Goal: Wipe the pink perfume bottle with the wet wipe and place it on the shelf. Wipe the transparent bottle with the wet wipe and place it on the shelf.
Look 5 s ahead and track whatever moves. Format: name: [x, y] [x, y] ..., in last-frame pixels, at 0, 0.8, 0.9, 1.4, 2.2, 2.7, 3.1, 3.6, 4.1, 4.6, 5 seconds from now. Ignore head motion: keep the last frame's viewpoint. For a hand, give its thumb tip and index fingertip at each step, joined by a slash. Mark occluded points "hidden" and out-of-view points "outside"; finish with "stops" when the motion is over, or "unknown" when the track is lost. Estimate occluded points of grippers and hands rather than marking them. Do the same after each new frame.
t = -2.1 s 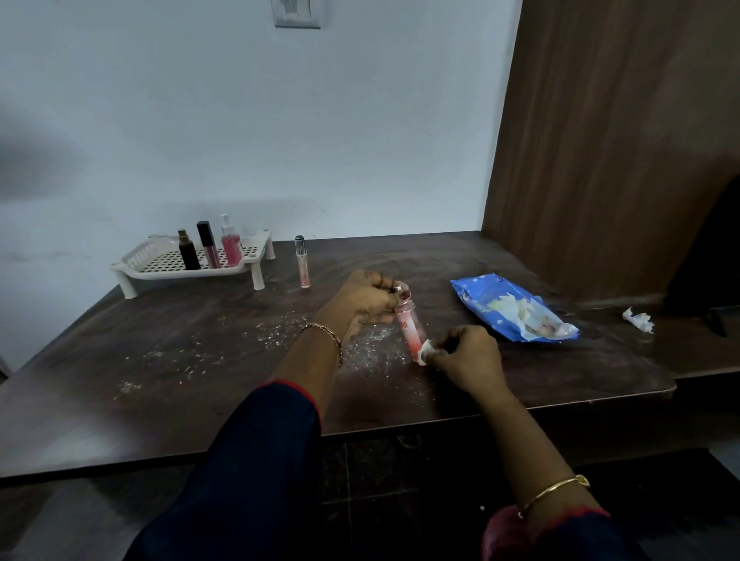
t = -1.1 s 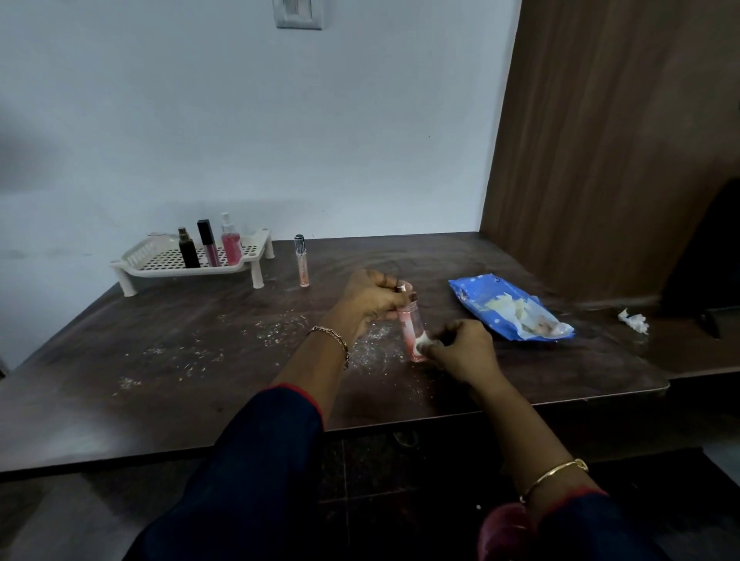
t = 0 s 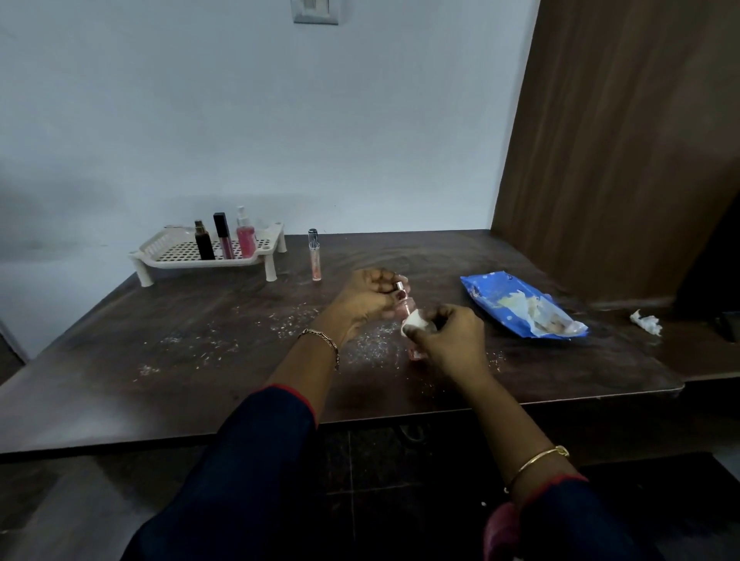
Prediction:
peach-pink perfume spray bottle: [409, 318] [356, 276] [344, 273] [233, 247] [171, 234] [179, 236] stops
slim transparent bottle with silver cap: [314, 256] [314, 256] [314, 256] [314, 256] [314, 256] [314, 256] [314, 256] [315, 253] [356, 263] [428, 319] [429, 319]
crumpled white wet wipe: [414, 324] [385, 299] [369, 299] [276, 274] [255, 274] [262, 270] [310, 269] [364, 272] [390, 267] [455, 291] [463, 295]
left hand: [405, 299]/[404, 283] [346, 254]/[337, 240] [337, 254]/[328, 239] [221, 226]/[208, 212] [175, 211]/[167, 204] [184, 204]/[161, 185] [279, 197]/[276, 193] [319, 223]/[303, 231] [361, 227]/[351, 233] [441, 276]/[428, 277] [441, 275]/[431, 273]
right hand: [403, 327]/[418, 319] [383, 287]/[378, 294] [366, 290]/[362, 298] [265, 267]/[270, 272] [249, 269]/[252, 273] [256, 272]/[264, 269] [305, 269]/[315, 270] [360, 270]/[370, 269] [387, 258]/[395, 264] [451, 297]/[463, 290] [461, 298]/[471, 292]

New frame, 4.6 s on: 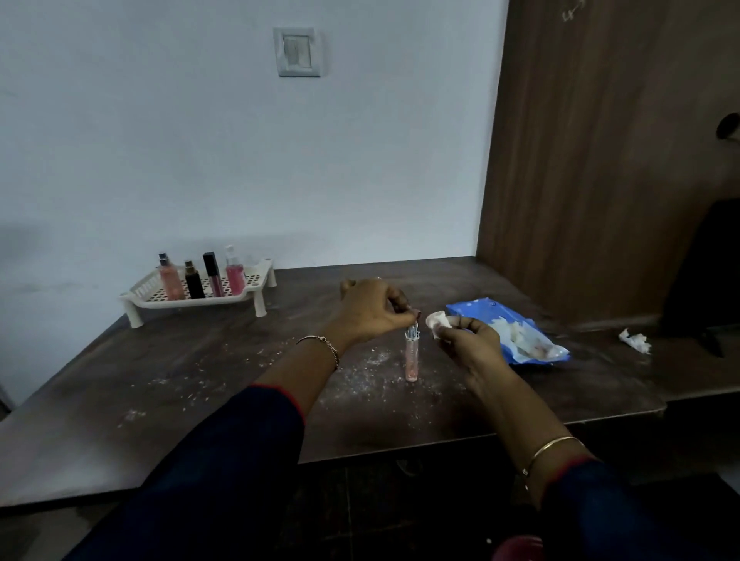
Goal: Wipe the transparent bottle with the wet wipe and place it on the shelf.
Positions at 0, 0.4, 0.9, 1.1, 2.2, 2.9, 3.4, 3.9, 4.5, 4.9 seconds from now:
slim transparent bottle with silver cap: [412, 352] [413, 351] [412, 350] [411, 348] [410, 347] [409, 348] [403, 346] [399, 350] [399, 349] [393, 349]
crumpled white wet wipe: [437, 323] [445, 326] [422, 335] [417, 353] [419, 367] [419, 371] [405, 350] [408, 329] [407, 347] [395, 349]
left hand: [421, 309]/[409, 310] [420, 308]/[412, 306] [401, 308]/[413, 314] [400, 309]/[412, 315] [411, 311]/[404, 318] [420, 313]/[407, 316] [407, 315]/[399, 317] [398, 320]/[393, 318] [394, 322]/[393, 316] [382, 321]/[383, 315]
right hand: [433, 328]/[444, 321] [443, 329]/[451, 323] [427, 340]/[426, 341] [421, 361]/[418, 355] [425, 367]/[420, 366] [430, 374]/[421, 372] [408, 363]/[411, 361] [407, 331]/[411, 331] [409, 341]/[416, 339] [397, 349]/[407, 348]

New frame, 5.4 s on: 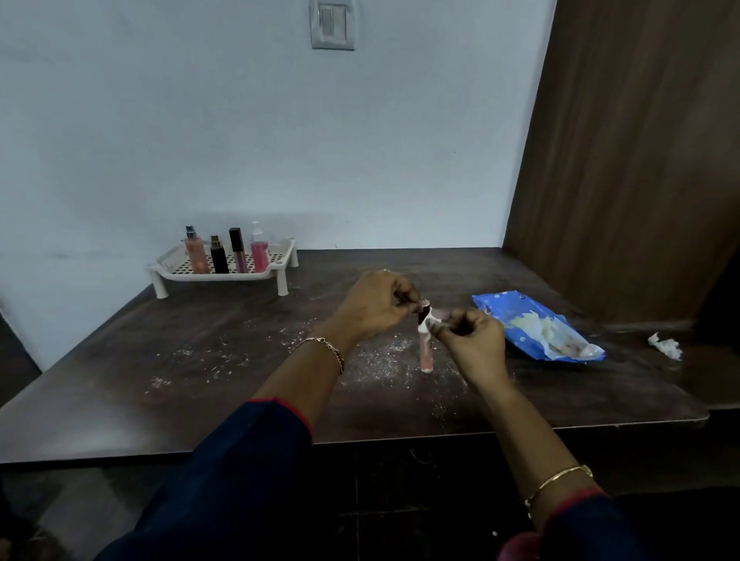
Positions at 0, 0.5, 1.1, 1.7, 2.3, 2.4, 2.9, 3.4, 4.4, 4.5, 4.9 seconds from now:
slim transparent bottle with silver cap: [424, 338] [425, 338] [419, 338] [418, 339] [424, 342] [424, 343] [424, 345] [423, 347] [428, 346] [429, 345] [420, 314]
crumpled white wet wipe: [430, 323] [429, 336] [420, 333] [421, 339] [429, 346] [435, 316] [424, 377] [431, 344] [423, 379] [422, 378] [406, 355]
left hand: [415, 307]/[419, 301] [416, 306]/[419, 301] [417, 305]/[413, 308] [413, 312]/[414, 307] [420, 319]/[421, 309] [422, 319]/[424, 310] [432, 324]/[426, 314] [436, 316]/[422, 314] [437, 319]/[447, 308] [440, 317]/[450, 303] [406, 335]/[408, 325]
right hand: [429, 325]/[434, 318] [429, 336]/[439, 331] [416, 333]/[435, 334] [420, 339]/[432, 333] [430, 339]/[437, 334] [434, 321]/[440, 311] [422, 377]/[432, 367] [425, 351]/[437, 339] [416, 374]/[434, 357] [417, 373]/[435, 357] [401, 347]/[413, 331]

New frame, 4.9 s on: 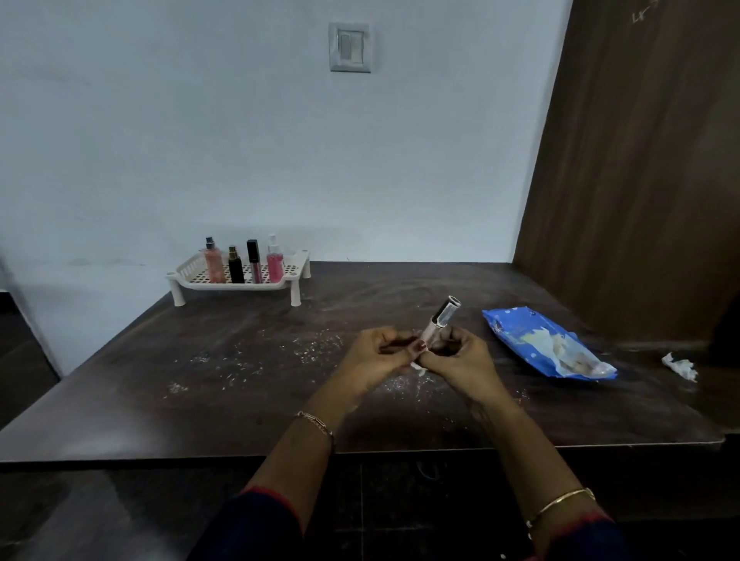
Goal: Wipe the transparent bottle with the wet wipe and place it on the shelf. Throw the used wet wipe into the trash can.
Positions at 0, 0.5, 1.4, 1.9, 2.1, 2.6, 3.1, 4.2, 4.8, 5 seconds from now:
slim transparent bottle with silver cap: [434, 327] [386, 319] [385, 327] [373, 332] [373, 332] [349, 322] [225, 290] [198, 260] stops
crumpled white wet wipe: [419, 368] [407, 362] [397, 304] [412, 313] [409, 294] [363, 295] [311, 283] [292, 288] [296, 290] [303, 287]
left hand: [420, 348]/[421, 338] [401, 337]/[401, 327] [391, 346]/[390, 343] [379, 348]/[382, 337] [378, 344]/[380, 339] [358, 337]/[357, 330] [239, 310]/[231, 303] [204, 266]/[193, 252] [197, 258]/[158, 233] [199, 257]/[161, 236]
right hand: [414, 360]/[426, 344] [393, 368]/[410, 362] [400, 310]/[394, 305] [408, 306]/[413, 302] [408, 289]/[411, 281] [365, 297]/[358, 291] [302, 287]/[305, 279] [287, 289]/[287, 282] [289, 293]/[290, 285] [300, 291]/[297, 279]

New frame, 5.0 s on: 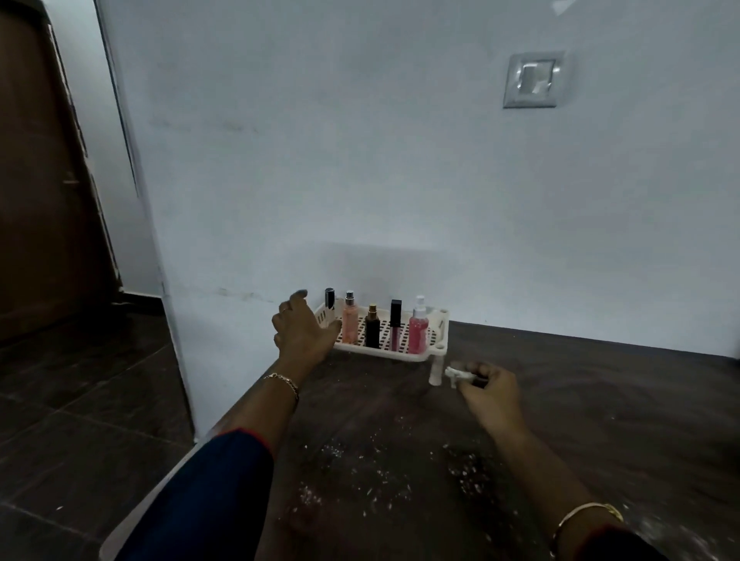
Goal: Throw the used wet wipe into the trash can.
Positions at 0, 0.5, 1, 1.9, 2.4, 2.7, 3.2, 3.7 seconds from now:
crumpled white wet wipe: [458, 375] [558, 412] outside outside outside outside outside outside
left hand: [340, 321]/[304, 292] [495, 400]/[490, 386] outside outside outside outside unknown
right hand: [453, 378]/[452, 363] [567, 407]/[579, 426] outside outside outside outside outside outside

